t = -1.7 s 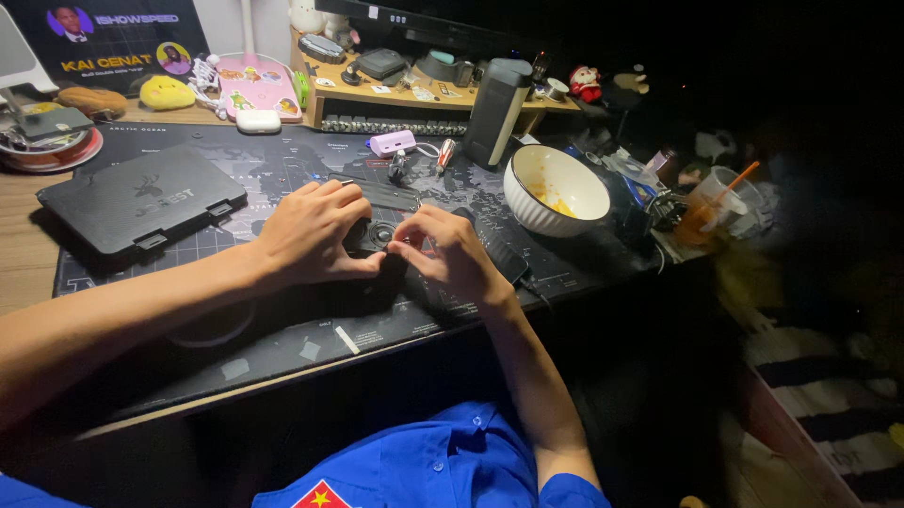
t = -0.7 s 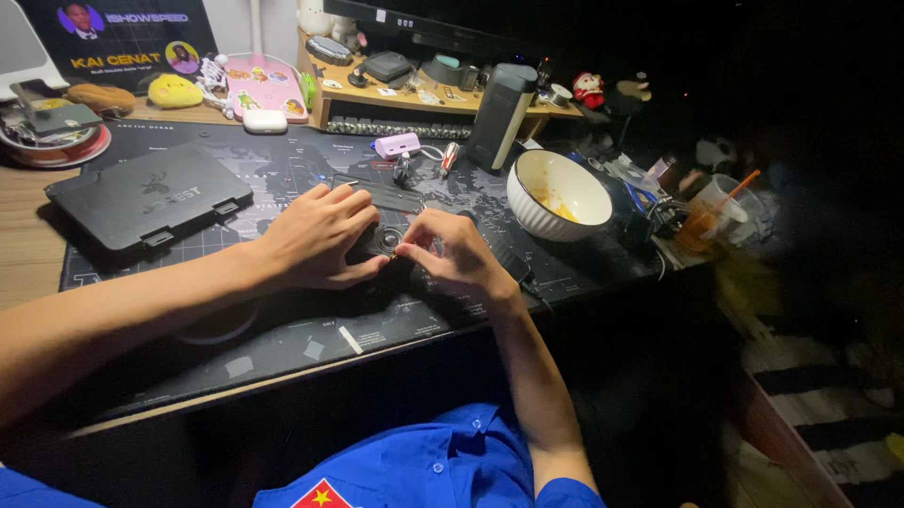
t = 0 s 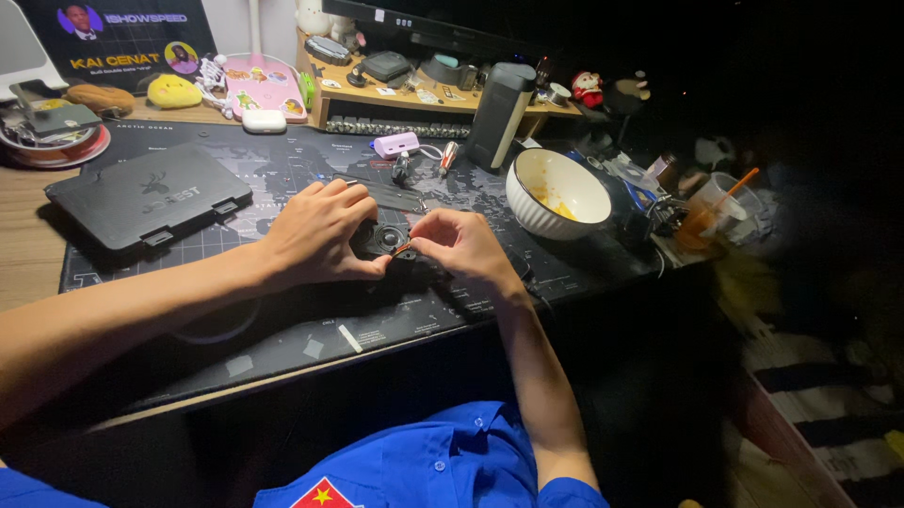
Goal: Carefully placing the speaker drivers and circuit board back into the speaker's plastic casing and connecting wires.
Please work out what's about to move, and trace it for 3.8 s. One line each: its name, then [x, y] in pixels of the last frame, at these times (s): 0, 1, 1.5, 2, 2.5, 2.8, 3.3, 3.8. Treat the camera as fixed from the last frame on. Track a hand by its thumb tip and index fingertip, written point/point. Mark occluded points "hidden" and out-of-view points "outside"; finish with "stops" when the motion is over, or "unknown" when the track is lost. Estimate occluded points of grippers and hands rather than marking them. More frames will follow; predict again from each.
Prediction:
left hand: [388, 262]/[368, 222] [390, 258]/[370, 224] [390, 258]/[372, 222] [380, 261]/[392, 259] [387, 260]/[397, 222] [372, 254]/[378, 215] stops
right hand: [410, 247]/[407, 237] [423, 250]/[409, 255] [420, 247]/[411, 255] [426, 250]/[410, 254] [422, 247]/[408, 246] [413, 264]/[407, 243] stops

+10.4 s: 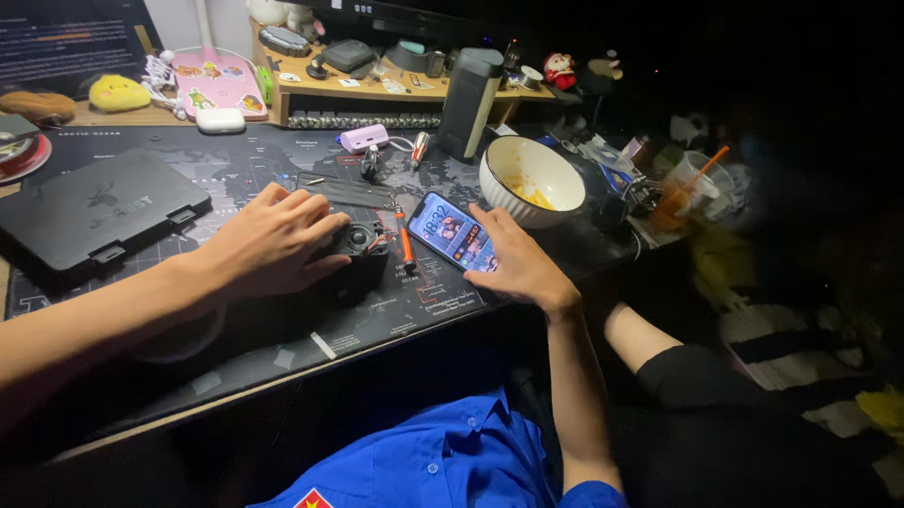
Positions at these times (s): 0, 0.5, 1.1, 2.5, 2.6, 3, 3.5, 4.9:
small black speaker assembly with exposed drivers and wires: [346, 241] [344, 237] [341, 241] [323, 233] stops
left hand: [343, 257]/[347, 218] [346, 259]/[332, 223] [339, 268]/[341, 219] [341, 259]/[316, 210] [342, 256]/[316, 211] [341, 245]/[316, 209] [345, 254]/[319, 209] [339, 270]/[324, 213]
right hand: [468, 280]/[471, 205] [461, 277]/[470, 200] [380, 262]/[372, 211] [370, 244]/[365, 234] [370, 249]/[365, 238] [374, 253]/[361, 237] [362, 232]/[355, 233] [354, 215]/[354, 213]

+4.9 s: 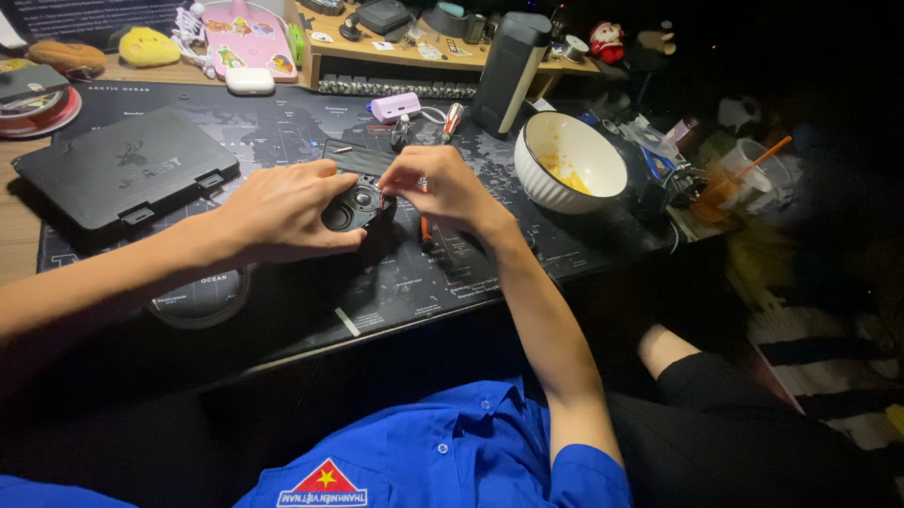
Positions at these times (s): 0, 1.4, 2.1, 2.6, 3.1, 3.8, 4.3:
left hand: [364, 245]/[351, 184] [361, 246]/[342, 191] [349, 243]/[340, 190] [346, 241]/[345, 190] [348, 242]/[342, 196] [356, 241]/[375, 212] [357, 239]/[373, 207]
right hand: [382, 189]/[382, 187] [388, 194]/[377, 183] [389, 200]/[390, 203] [393, 197]/[399, 204] [407, 196]/[398, 202] [399, 191]/[396, 192] [407, 198]/[398, 205]

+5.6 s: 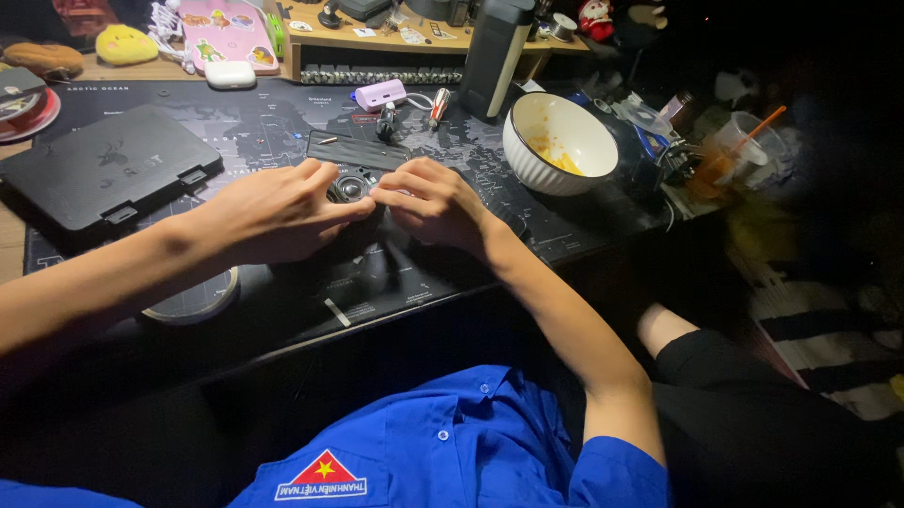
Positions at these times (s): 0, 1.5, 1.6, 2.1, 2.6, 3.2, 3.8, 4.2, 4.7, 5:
left hand: [336, 226]/[359, 210] [344, 221]/[339, 179] [340, 222]/[333, 176] [306, 215]/[280, 185] [311, 219]/[288, 185] [304, 201]/[296, 169] [321, 210]/[299, 181] [325, 216]/[299, 189] [331, 220]/[310, 176] [330, 214]/[310, 175]
right hand: [390, 197]/[372, 196] [375, 207]/[375, 201] [373, 207]/[374, 202] [373, 204]/[377, 197] [374, 199]/[383, 197] [378, 196]/[385, 193] [377, 198]/[388, 195] stops

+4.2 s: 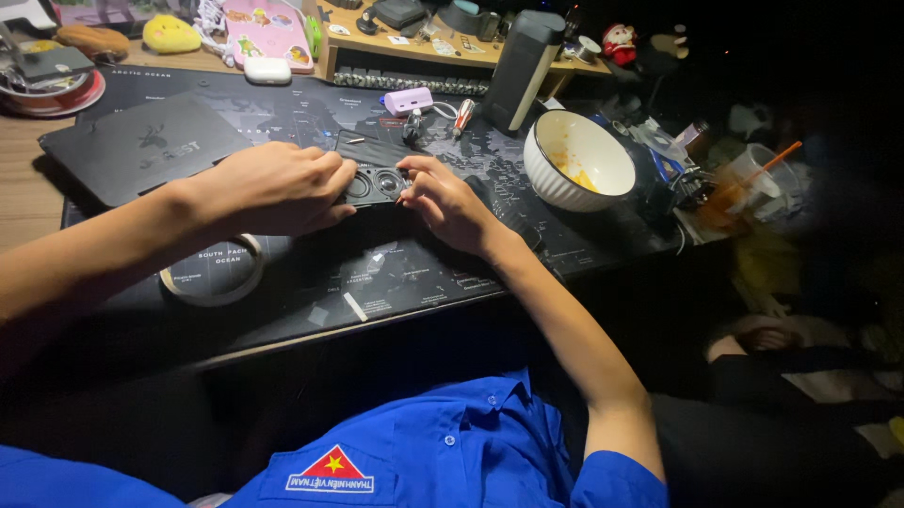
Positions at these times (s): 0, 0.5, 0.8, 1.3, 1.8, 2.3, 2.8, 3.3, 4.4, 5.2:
left hand: [350, 212]/[327, 184] [356, 217]/[339, 172] [355, 211]/[338, 171] [358, 203]/[341, 167] [359, 199]/[347, 159] [353, 203]/[339, 164] [351, 199]/[341, 161] [344, 196]/[333, 161] [361, 194]/[367, 157] [363, 198]/[365, 153]
right hand: [405, 200]/[410, 200] [405, 201]/[412, 199] [405, 203]/[416, 199] [404, 205]/[416, 202] [401, 205]/[420, 201] [406, 210]/[409, 162] [407, 213]/[409, 161] [408, 212]/[406, 164] [408, 216]/[408, 176] [408, 216]/[408, 163]

